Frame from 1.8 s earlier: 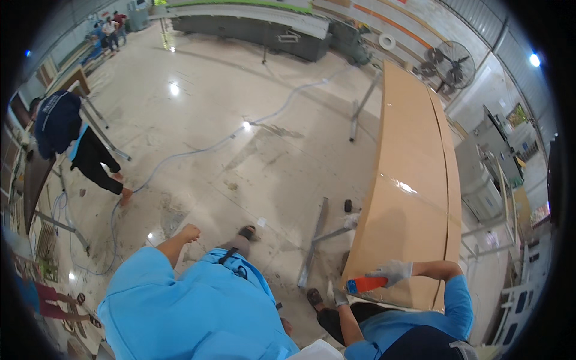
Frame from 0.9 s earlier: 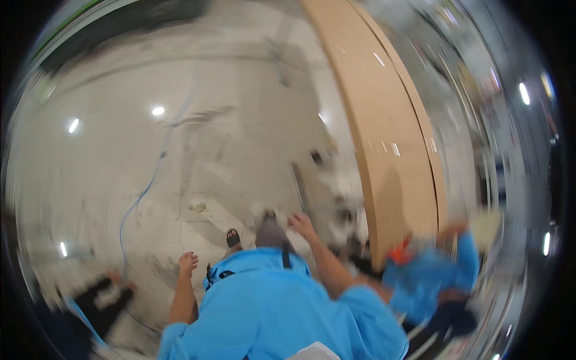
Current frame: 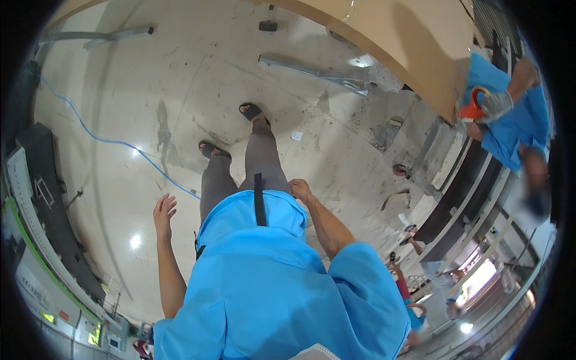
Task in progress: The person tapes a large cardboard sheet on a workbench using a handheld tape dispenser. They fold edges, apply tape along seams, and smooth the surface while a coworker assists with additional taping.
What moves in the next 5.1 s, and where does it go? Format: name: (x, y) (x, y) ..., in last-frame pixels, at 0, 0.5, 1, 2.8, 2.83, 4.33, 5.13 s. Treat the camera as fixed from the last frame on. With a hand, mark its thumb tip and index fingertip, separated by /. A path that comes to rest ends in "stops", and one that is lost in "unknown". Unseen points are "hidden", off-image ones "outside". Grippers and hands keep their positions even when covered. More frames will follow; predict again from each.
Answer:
small white paper label: (67, 104) (67, 104) (67, 104) (73, 104) (75, 104) (21, 115) hidden
left hand: (165, 200)/(168, 195) (143, 191)/(144, 185) (114, 164)/(116, 161) (72, 109)/(71, 111) (73, 109)/(72, 110) (20, 118)/(21, 118) unknown
right hand: (289, 185)/(285, 186) (263, 149)/(263, 152) (170, 80)/(177, 82) unknown

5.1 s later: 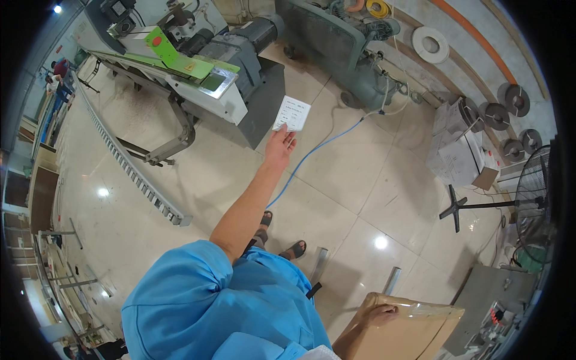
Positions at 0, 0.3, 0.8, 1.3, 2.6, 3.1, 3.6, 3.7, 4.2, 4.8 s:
small white paper label: (292, 113) (294, 109) (291, 105) (289, 100) (292, 94) (298, 257) stops
left hand: (284, 126)/(284, 124) (284, 122)/(285, 120) (279, 122)/(282, 118) (278, 117)/(281, 114) (277, 115)/(281, 110) (244, 175)/(245, 179) (290, 179)/(286, 177) (326, 189)/(322, 186) (379, 291)/(395, 286) (382, 296)/(397, 290)
right hand: (394, 307)/(395, 307) (395, 306)/(396, 306) (395, 305)/(396, 305) (396, 304)/(397, 305) (396, 305)/(397, 304) (387, 303)/(391, 303) (384, 294)/(388, 293) (386, 290)/(391, 291) (358, 302)/(359, 302) (241, 271)/(239, 268)

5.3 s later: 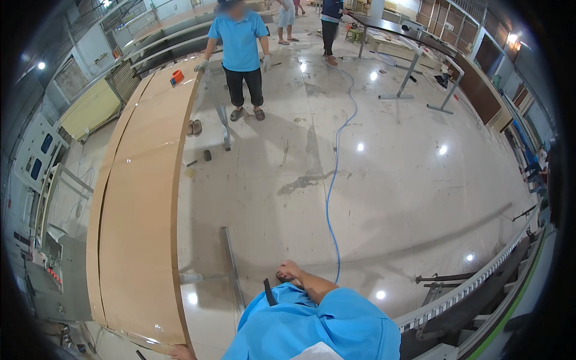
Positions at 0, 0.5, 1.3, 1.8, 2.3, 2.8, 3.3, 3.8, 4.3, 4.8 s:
left hand: (176, 342)/(169, 347) (182, 347)/(174, 351) (190, 345)/(181, 351) (184, 344)/(175, 353) (191, 345)/(181, 351) outside outside (143, 332)/(133, 327) (120, 307)/(117, 302) (120, 303)/(120, 302)
right hand: (278, 269)/(278, 271) (317, 273)/(317, 276) (298, 270)/(301, 273) (287, 266)/(288, 267) (242, 124)/(245, 114) (187, 309)/(194, 301) (190, 319)/(197, 315) (195, 325)/(201, 317) (207, 330)/(216, 326) (230, 336)/(234, 332)

